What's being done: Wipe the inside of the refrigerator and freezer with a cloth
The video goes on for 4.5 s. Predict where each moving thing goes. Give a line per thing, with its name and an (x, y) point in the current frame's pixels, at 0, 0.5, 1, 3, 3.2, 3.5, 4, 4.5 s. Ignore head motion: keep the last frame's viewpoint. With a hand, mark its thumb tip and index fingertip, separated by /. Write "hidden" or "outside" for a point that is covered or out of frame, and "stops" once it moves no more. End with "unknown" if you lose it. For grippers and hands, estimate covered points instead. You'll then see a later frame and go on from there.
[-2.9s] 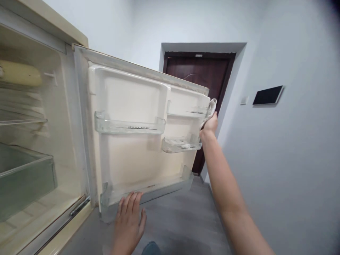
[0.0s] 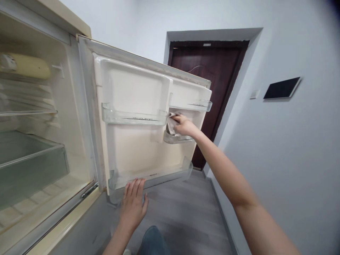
white cleaning cloth: (172, 123) (177, 129) (168, 133) (224, 161) (205, 155) (179, 151) (182, 148) (163, 150)
right hand: (176, 128)/(169, 122) (185, 134)/(178, 132) (168, 138)/(167, 131) (238, 159)/(236, 159) (218, 151)/(214, 146) (179, 153)/(190, 146) (191, 146)/(189, 137) (174, 146)/(175, 140)

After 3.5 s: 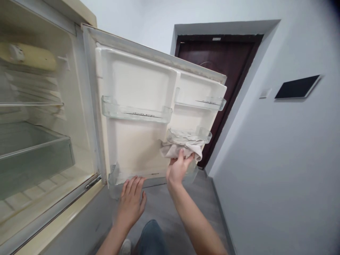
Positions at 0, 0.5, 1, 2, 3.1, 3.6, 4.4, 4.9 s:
white cleaning cloth: (182, 148) (185, 146) (166, 147) (152, 146) (110, 150) stops
refrigerator door with clear shelves: (155, 119) (157, 120) (157, 120) (163, 122) stops
right hand: (182, 151)/(194, 144) (195, 144)/(193, 134) (177, 144)/(179, 137) (138, 159)/(137, 151) (111, 162)/(104, 146) stops

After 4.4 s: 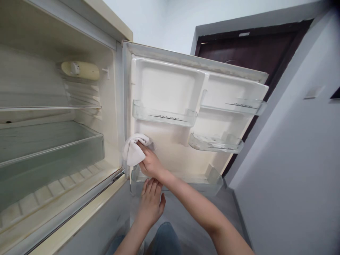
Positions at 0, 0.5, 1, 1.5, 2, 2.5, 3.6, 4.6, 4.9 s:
white cleaning cloth: (135, 148) (136, 148) (136, 149) (143, 140) (149, 133) (162, 139) (150, 133) (176, 165) (184, 156)
refrigerator door with clear shelves: (185, 124) (185, 124) (185, 124) (186, 125) (186, 125) (187, 124) (188, 125) (182, 123) (177, 122)
right hand: (136, 159)/(132, 143) (137, 159)/(133, 144) (137, 159)/(134, 143) (141, 153)/(140, 141) (153, 141)/(150, 132) (161, 150)/(159, 138) (150, 143)/(145, 132) (181, 169)/(172, 169) (190, 162)/(182, 157)

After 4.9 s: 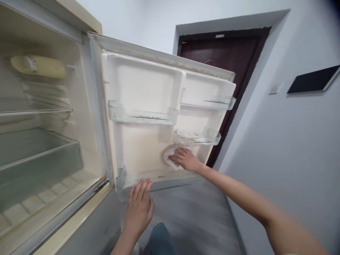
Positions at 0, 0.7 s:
white cleaning cloth: (172, 156) (195, 152)
right hand: (178, 161)/(170, 157) (196, 155)/(192, 151)

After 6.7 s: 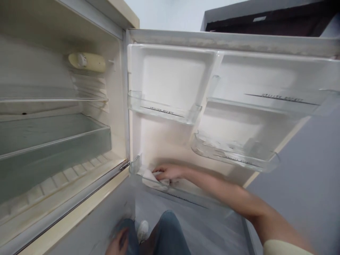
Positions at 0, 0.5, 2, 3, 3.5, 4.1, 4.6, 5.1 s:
white cleaning cloth: (154, 179) (139, 162) hidden (176, 185) (179, 186) (182, 187) (218, 183) (224, 189)
refrigerator door with clear shelves: (205, 127) (203, 130) (186, 119) (188, 117) (189, 117) (187, 117) (188, 117) (192, 117)
left hand: (127, 227)/(131, 221) (131, 150)/(129, 144) (139, 148)/(133, 149) (143, 147)/(139, 148) (150, 174)/(153, 166) (153, 183)/(158, 173) (153, 183)/(158, 173) (155, 184)/(158, 170)
right hand: (156, 178)/(151, 177) (141, 160)/(136, 156) unknown

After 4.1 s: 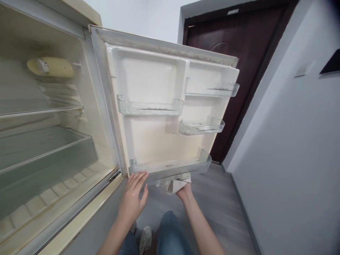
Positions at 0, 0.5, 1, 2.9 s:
white cleaning cloth: (175, 183) (208, 173) (213, 177) (112, 186)
left hand: (145, 186)/(149, 175) (146, 186)/(149, 174) (147, 186)/(149, 171) (150, 191)/(154, 183)
right hand: (179, 169)/(172, 167) (214, 164)/(204, 162) (216, 170)/(215, 172) (110, 189)/(117, 187)

